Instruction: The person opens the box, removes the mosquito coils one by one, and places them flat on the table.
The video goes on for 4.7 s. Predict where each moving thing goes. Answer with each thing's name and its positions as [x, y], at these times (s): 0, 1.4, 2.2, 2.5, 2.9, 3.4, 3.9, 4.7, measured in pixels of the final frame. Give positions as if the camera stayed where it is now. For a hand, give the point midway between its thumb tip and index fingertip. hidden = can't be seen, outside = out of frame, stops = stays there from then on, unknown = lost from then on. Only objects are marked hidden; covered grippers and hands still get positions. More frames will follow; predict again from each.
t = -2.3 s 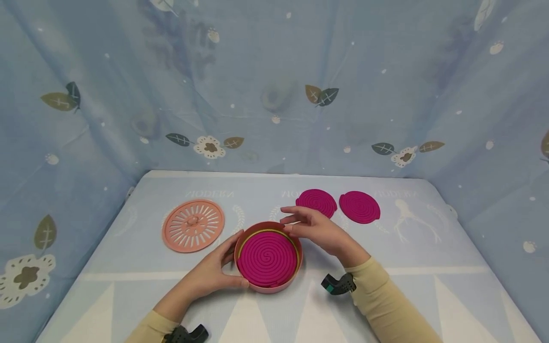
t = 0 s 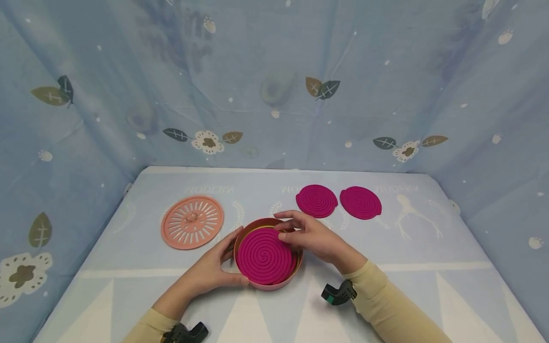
magenta spiral mosquito coil: [264, 256] [271, 244] [302, 224] [318, 219] [334, 212] [354, 207] [369, 202] [395, 201]
right hand: [274, 228] [283, 231] [316, 215] [331, 211] [348, 207] [368, 202] [386, 199] [411, 200]

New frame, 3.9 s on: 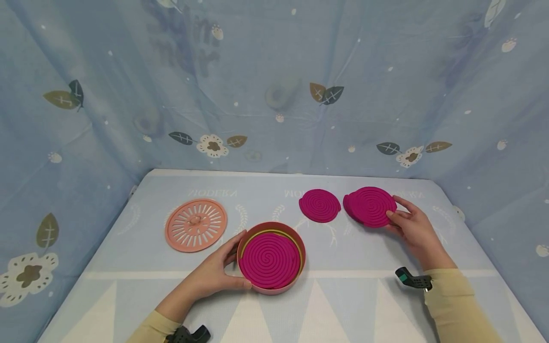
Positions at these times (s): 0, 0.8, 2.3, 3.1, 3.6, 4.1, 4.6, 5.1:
magenta spiral mosquito coil: [372, 207] [398, 206] [406, 211] stops
right hand: [389, 204] [415, 205] [431, 213] [435, 213] [425, 198] [395, 190] [357, 193] [329, 202]

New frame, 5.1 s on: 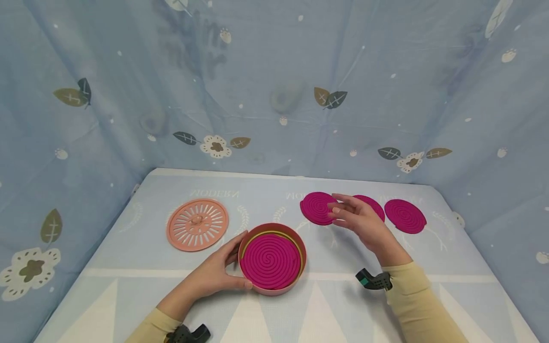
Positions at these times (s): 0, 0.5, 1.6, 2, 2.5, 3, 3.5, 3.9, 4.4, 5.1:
magenta spiral mosquito coil: [270, 262] [270, 262] [270, 262] [270, 262] [269, 261] [270, 260] [273, 260] [272, 261] [273, 259] [295, 241]
right hand: [330, 204] [305, 213] [281, 233] [281, 230] [281, 230] [282, 231] [289, 237] [284, 247] [286, 245] [312, 233]

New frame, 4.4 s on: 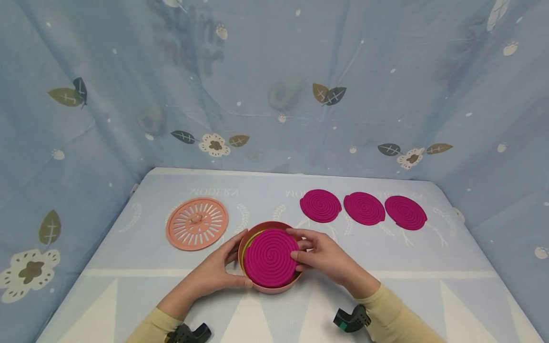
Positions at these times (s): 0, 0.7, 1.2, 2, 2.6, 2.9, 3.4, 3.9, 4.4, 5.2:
magenta spiral mosquito coil: [273, 257] [294, 240] [318, 235] [333, 240] [332, 245] stops
right hand: [286, 244] [312, 232] [336, 230] [352, 238] [348, 240] [348, 241] [353, 245] stops

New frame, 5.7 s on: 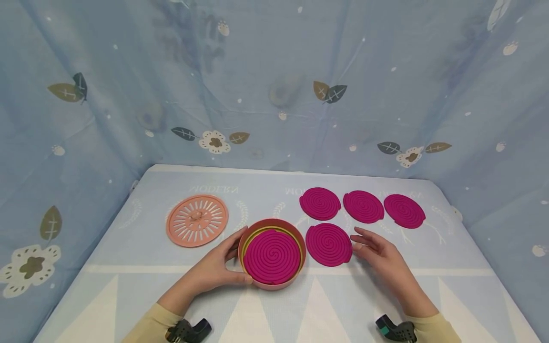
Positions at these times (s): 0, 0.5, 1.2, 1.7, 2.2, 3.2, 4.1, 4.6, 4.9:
magenta spiral mosquito coil: [272, 257] [272, 257] [272, 257] [272, 257] [270, 256] [268, 256] [269, 256] [279, 245] [288, 240]
right hand: [351, 238] [320, 229] [282, 232] [274, 232] [276, 226] [286, 236] [282, 244] [294, 238] [305, 234]

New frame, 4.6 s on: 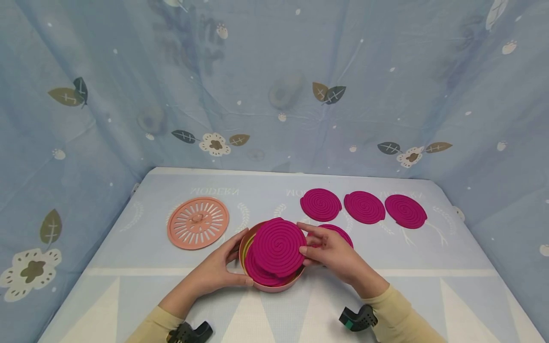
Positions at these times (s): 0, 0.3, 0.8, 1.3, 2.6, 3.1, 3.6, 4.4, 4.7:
magenta spiral mosquito coil: [280, 247] [289, 242] [307, 238] [331, 239] [377, 239] [388, 241] [387, 245] stops
right hand: [295, 239] [306, 235] [326, 234] [350, 236] [398, 241] [409, 242] [410, 247] [412, 248] [419, 249]

